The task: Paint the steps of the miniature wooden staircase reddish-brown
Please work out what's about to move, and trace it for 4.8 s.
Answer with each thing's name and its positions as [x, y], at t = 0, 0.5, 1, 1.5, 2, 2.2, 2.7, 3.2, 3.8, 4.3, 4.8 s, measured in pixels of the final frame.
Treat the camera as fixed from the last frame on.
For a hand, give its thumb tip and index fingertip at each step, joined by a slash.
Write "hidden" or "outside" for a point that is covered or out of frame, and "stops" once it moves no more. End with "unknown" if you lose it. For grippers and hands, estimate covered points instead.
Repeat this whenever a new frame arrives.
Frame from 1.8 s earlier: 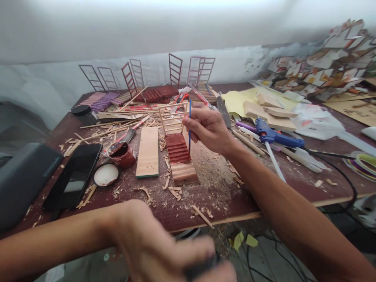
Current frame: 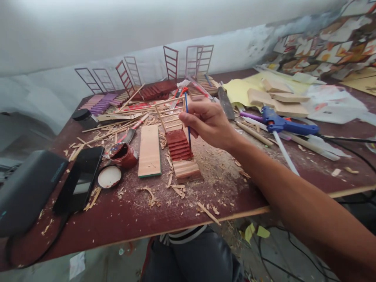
thin blue paintbrush: [188, 124] [187, 123] [187, 124] [187, 124] [188, 125] [188, 120] [141, 128] [118, 129] [204, 100] [187, 121] [182, 121]
right hand: [178, 115]/[193, 130] [177, 117]/[193, 130] [176, 119]/[191, 132] [176, 118]/[193, 132] [176, 120]/[193, 133] [180, 115]/[193, 128] [137, 122]/[142, 131] [108, 136]/[126, 144] [202, 79]/[204, 103] [182, 116]/[187, 128] [176, 117]/[181, 130]

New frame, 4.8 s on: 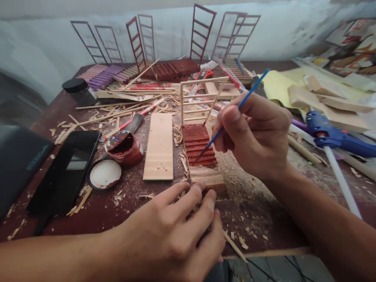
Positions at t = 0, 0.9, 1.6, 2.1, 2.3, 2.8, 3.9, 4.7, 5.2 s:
thin blue paintbrush: [231, 117] [236, 116] [235, 118] [237, 117] [237, 118] [238, 118] [239, 117] [243, 117] [239, 120]
left hand: [215, 248]/[219, 216] [210, 240]/[218, 215] [211, 242]/[218, 217] [210, 242]/[219, 216] stops
right hand: [225, 109]/[221, 131] [225, 110]/[229, 135] [224, 112]/[228, 138] [228, 109]/[232, 137] [227, 110]/[231, 138] [226, 114]/[230, 138] [227, 111]/[232, 137] [222, 121]/[236, 140] [218, 123]/[233, 143]

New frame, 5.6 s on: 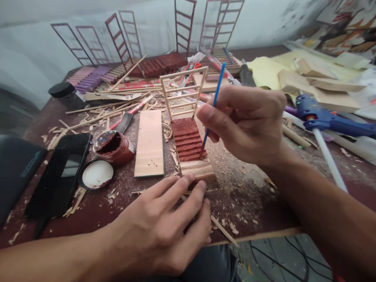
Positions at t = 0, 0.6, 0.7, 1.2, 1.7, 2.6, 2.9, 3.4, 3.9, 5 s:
thin blue paintbrush: [213, 109] [219, 106] [216, 109] [221, 104] [168, 70] hidden [221, 92] [212, 107] [206, 111] [214, 110]
left hand: [201, 230]/[210, 205] [198, 227]/[209, 205] [198, 228]/[209, 205] [198, 228]/[209, 205] [198, 227]/[204, 203] [203, 245]/[200, 208] [203, 242]/[203, 208] [201, 241]/[204, 213] stops
right hand: [193, 113]/[216, 133] [197, 112]/[219, 128] [195, 112]/[219, 131] [195, 112]/[219, 131] [153, 71]/[154, 86] unknown

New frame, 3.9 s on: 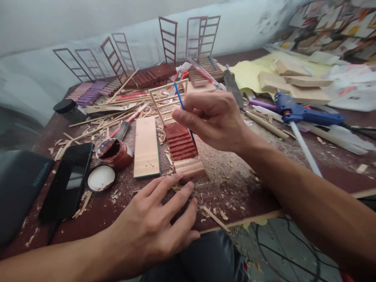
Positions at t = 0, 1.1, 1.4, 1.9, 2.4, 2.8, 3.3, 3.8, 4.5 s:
thin blue paintbrush: [185, 116] [190, 115] [182, 118] [183, 119] [182, 119] [182, 121] [183, 120] [180, 122] [184, 113]
right hand: [173, 114]/[200, 127] [175, 105]/[202, 123] [169, 118]/[200, 127] [171, 117]/[199, 126] [172, 119]/[201, 131] [171, 121]/[202, 133] [171, 115]/[198, 132] [170, 118]/[192, 134] [173, 111]/[184, 127]

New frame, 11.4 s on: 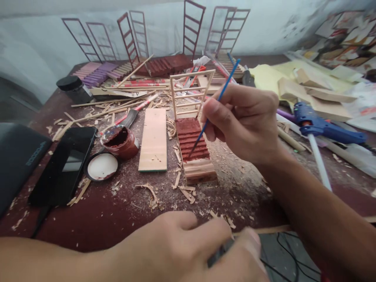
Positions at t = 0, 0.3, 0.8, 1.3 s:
left hand: [244, 281]/[258, 264] [224, 247]/[220, 198] [218, 235]/[217, 194] [220, 238]/[216, 195]

